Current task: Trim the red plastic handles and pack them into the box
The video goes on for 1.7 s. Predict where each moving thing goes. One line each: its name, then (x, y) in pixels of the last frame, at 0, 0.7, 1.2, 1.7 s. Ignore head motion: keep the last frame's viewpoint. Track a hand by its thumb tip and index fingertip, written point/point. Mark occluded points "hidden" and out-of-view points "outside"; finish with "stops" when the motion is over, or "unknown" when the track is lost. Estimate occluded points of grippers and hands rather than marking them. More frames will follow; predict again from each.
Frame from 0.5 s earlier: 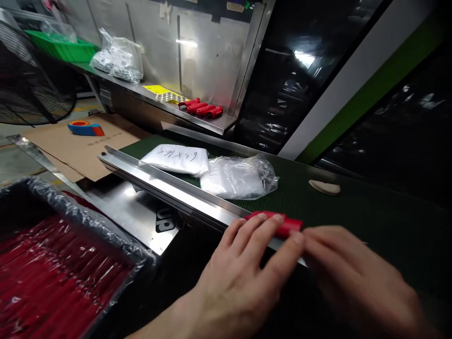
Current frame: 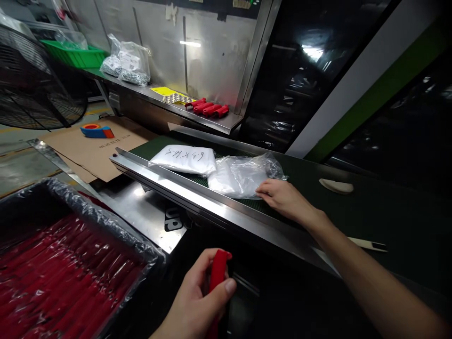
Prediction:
red plastic handle: (218, 282) (222, 280) (250, 312) hidden
small clear plastic bag: hidden (244, 254) (245, 285) (247, 310)
left hand: (237, 279)/(231, 261) (250, 280)/(231, 261) (246, 321)/(244, 268) (238, 293)/(236, 292)
right hand: (258, 193)/(257, 194) (255, 258)/(252, 264) (255, 322)/(251, 314) unknown

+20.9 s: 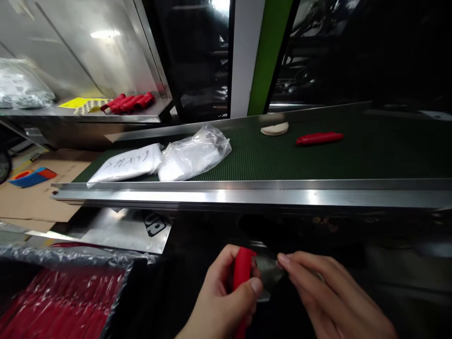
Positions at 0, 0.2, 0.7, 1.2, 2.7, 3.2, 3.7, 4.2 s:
red plastic handle: (242, 287) (241, 302) (241, 302) (237, 312) (227, 325) (227, 333) (231, 332) (228, 338)
trimming knife with a pale handle: hidden (314, 276) (295, 274) (305, 282) (300, 283) (293, 281) (290, 281) (294, 281)
left hand: (265, 278)/(254, 274) (269, 281)/(257, 275) (267, 285)/(253, 279) (259, 295)/(258, 290) (246, 303)/(258, 299) (243, 292)/(264, 306) (237, 285)/(263, 306) (236, 285)/(263, 310)

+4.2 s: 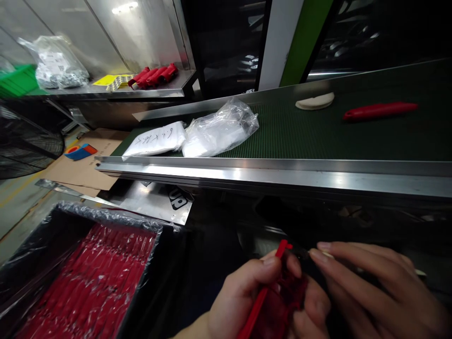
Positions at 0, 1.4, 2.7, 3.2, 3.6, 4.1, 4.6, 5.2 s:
red plastic handle: (268, 294) (268, 293) (306, 128) (293, 134) stops
red plastic handle: (380, 111) (380, 111) (380, 111) (399, 95) (263, 203) (239, 278) (236, 282) (233, 286)
trimming knife with a pale handle: (333, 257) (352, 248) hidden hidden hidden (262, 233) (253, 238) (251, 248)
left hand: (267, 251)/(298, 277) (266, 252)/(301, 288) (326, 133)/(323, 120) (386, 103)/(419, 83) (286, 197)/(278, 186) (240, 252)/(253, 246) (233, 254)/(250, 253) (230, 254)/(247, 251)
right hand: (335, 277)/(315, 261) (345, 259)/(344, 237) unknown

